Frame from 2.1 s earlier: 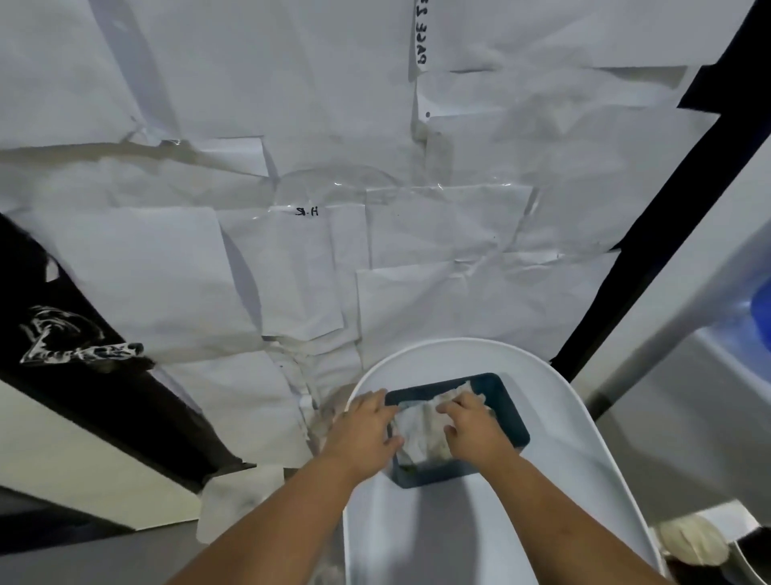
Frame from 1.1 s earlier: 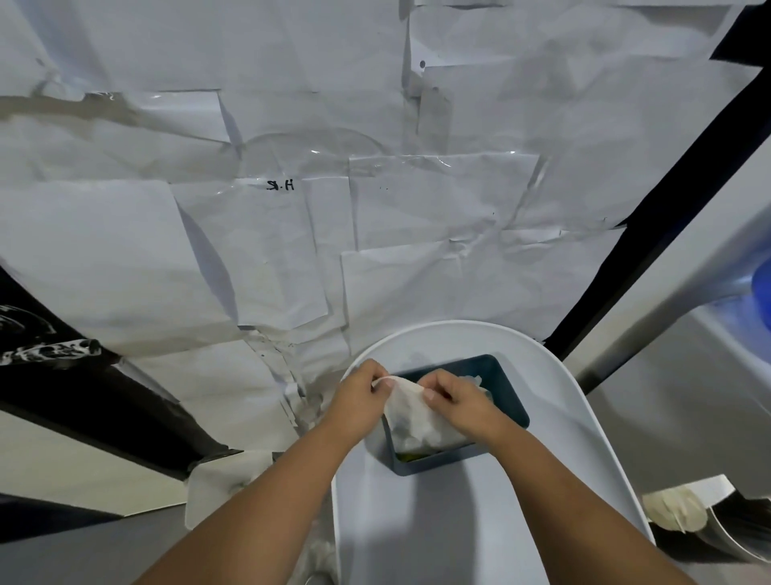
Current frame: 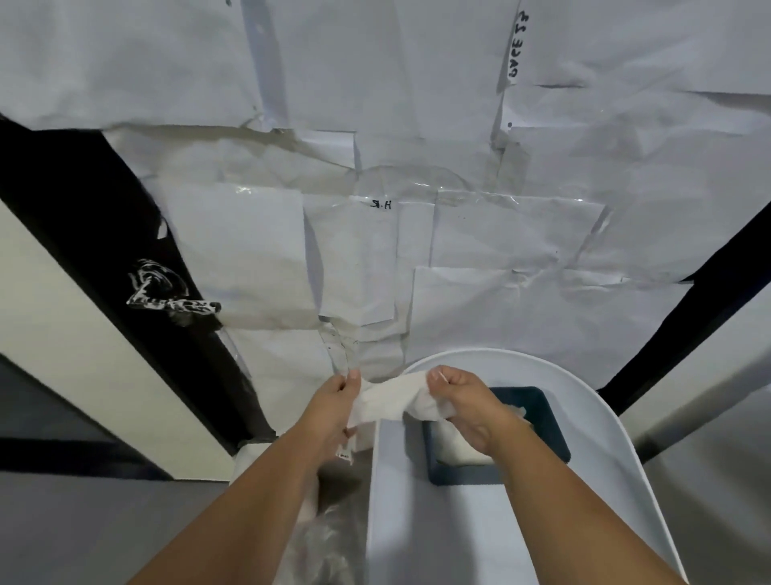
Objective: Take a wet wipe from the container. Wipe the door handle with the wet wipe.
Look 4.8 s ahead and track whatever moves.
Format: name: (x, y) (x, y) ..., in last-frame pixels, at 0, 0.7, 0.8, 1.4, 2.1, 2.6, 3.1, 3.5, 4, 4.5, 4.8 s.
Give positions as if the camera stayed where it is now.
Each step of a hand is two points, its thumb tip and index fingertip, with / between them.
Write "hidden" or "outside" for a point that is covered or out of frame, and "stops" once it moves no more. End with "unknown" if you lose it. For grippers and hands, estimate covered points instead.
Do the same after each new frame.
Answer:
white wet wipe: (394, 398) (253, 403) (226, 397) (136, 379) (184, 356) (212, 303) (202, 308) (206, 308) (207, 307) (197, 308) (187, 306)
left hand: (353, 368)/(362, 384) (212, 408)/(221, 403) (173, 406)/(184, 399) (73, 372)/(93, 375) (124, 351)/(145, 354) (119, 301)/(100, 297) (99, 268)/(70, 277) stops
right hand: (426, 374)/(419, 388) (271, 357)/(259, 363) (256, 355)/(246, 364) (182, 349)/(180, 362) (218, 326)/(211, 331) (227, 290)/(214, 288) (219, 321)/(213, 313) (218, 311)/(218, 315) (218, 309)/(220, 316) (220, 328)/(206, 319) (221, 331)/(205, 302)

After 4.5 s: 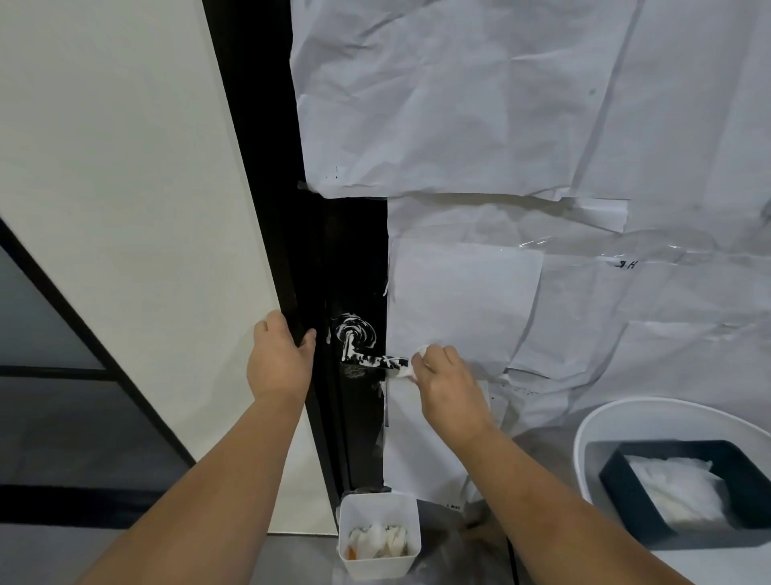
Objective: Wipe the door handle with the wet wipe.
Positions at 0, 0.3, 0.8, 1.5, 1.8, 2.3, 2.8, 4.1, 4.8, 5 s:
white wet wipe: (412, 365) (406, 363) (400, 371) (396, 368) (389, 369) (381, 367) (379, 367) (381, 416) (414, 379) (396, 378)
right hand: (432, 385)/(422, 377) (442, 390)/(419, 359) (435, 385)/(423, 381) (430, 376)/(414, 374) (427, 382)/(409, 376) (414, 374)/(400, 371) (411, 372)/(394, 371) (394, 424)/(383, 405) (409, 386)/(413, 366) (394, 390)/(392, 368)

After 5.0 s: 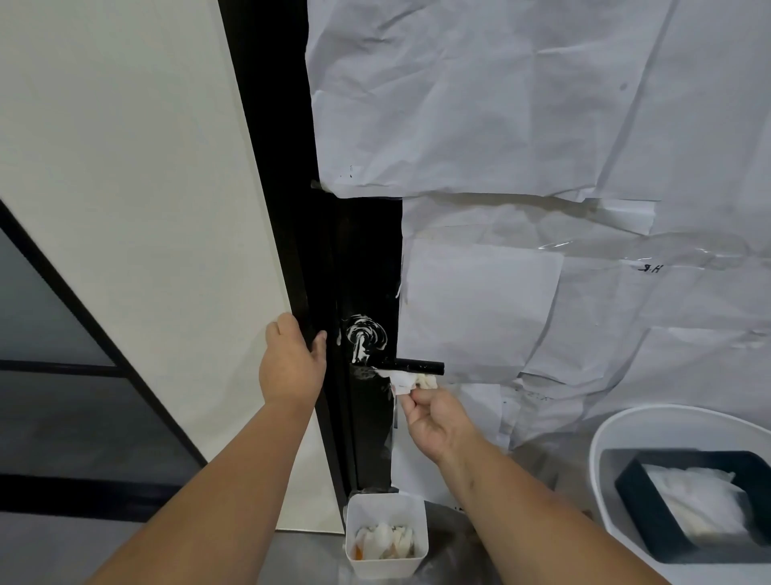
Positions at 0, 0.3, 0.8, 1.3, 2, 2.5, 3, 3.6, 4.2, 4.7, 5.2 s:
white wet wipe: (407, 381) (375, 398) (388, 368) (368, 419) (352, 396) (369, 389) (365, 350) (364, 355) (350, 367) (356, 360) (365, 363)
left hand: (319, 332)/(296, 338) (318, 331)/(295, 337) (318, 332)/(296, 337) (318, 332)/(295, 337) (318, 332)/(295, 335) (325, 341)/(315, 345) (325, 328)/(340, 348) (325, 354)/(315, 359) (334, 322)/(354, 346) (337, 357)/(342, 327) (350, 346)/(351, 359)
right hand: (405, 394)/(404, 371) (388, 405)/(369, 383) (416, 391)/(391, 359) (393, 432)/(363, 422) (357, 412)/(340, 382) (381, 405)/(361, 376) (386, 342)/(366, 340) (406, 324)/(392, 337) (372, 328)/(366, 336) (382, 360)/(381, 343) (396, 348)/(376, 341)

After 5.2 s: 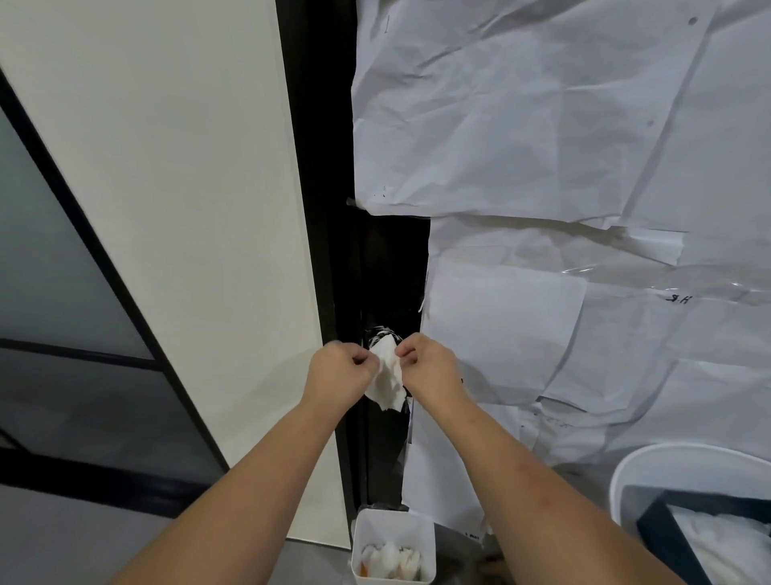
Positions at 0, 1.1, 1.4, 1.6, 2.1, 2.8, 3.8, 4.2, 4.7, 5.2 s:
white wet wipe: (385, 373) (390, 357) (392, 358) (393, 355) (382, 363) (387, 357) (387, 342) (385, 355) (391, 341) (386, 350)
left hand: (372, 355)/(372, 368) (381, 354)/(373, 352) (381, 348)/(374, 345) (382, 339)/(375, 348) (374, 347)/(373, 354) (387, 344)/(376, 353) (384, 347)/(378, 346) (385, 342)/(373, 351) (386, 343)/(377, 335) (385, 345)/(376, 348)
right hand: (417, 360)/(397, 353) (432, 377)/(424, 371) stops

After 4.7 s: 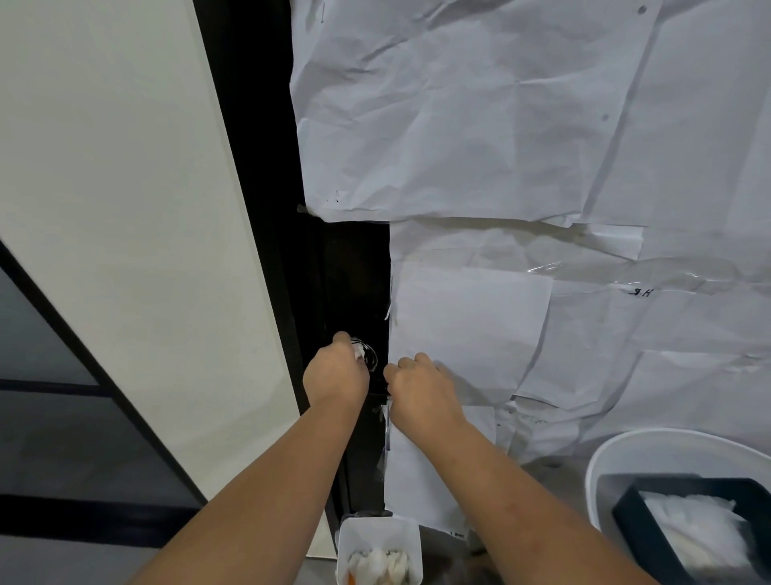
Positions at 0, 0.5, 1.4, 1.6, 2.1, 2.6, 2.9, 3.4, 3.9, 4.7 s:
white wet wipe: (359, 351) (354, 361) (352, 358) (352, 353) (332, 365) (348, 331) (349, 338) (365, 344) (362, 370) (360, 355)
left hand: (354, 354)/(345, 346) (353, 355)/(344, 360) (354, 363)/(348, 365) (350, 356)/(348, 366) (325, 375)/(332, 368) (341, 350)/(343, 336) (338, 351)/(345, 345) (340, 381)/(359, 359) (336, 369)/(346, 363) (310, 335)/(307, 320)
right hand: (403, 388)/(393, 383) (403, 387)/(394, 384) (403, 387)/(392, 383) (403, 387)/(393, 384) (404, 389)/(393, 388) (401, 388)/(394, 387) (406, 390)/(392, 385) (403, 389)/(389, 380) (384, 364)/(386, 353) (379, 350)/(367, 337)

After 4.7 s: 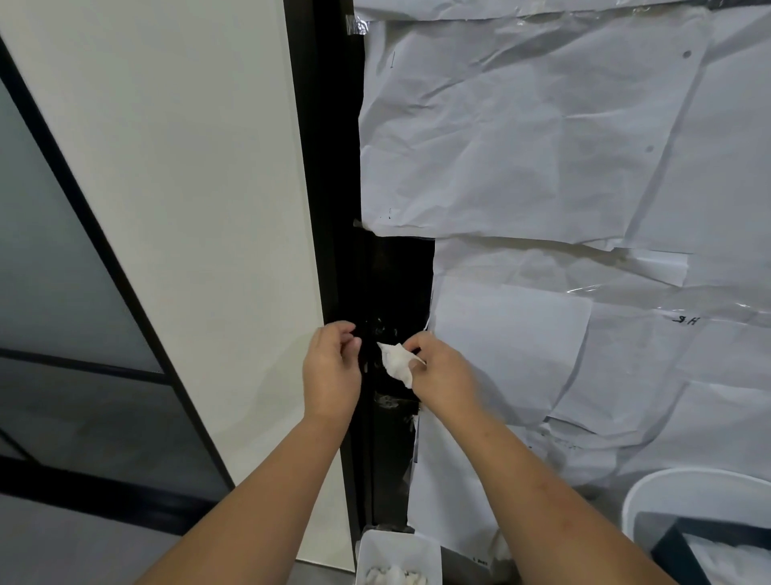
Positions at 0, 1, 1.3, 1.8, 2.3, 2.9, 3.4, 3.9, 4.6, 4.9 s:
white wet wipe: (399, 362) (382, 341) (393, 293) (403, 268) (380, 353) (375, 340) (404, 294) (395, 331) (387, 354) (378, 355)
left hand: (354, 339)/(352, 325) (347, 326)/(329, 304) stops
right hand: (417, 358)/(406, 345) (382, 368)/(369, 341) (404, 337)/(392, 297) (418, 312)/(408, 268) (393, 376)/(381, 352) (391, 371)/(375, 343) (413, 339)/(403, 298) (407, 368)/(393, 336) (408, 384)/(394, 358) (386, 369)/(375, 351)

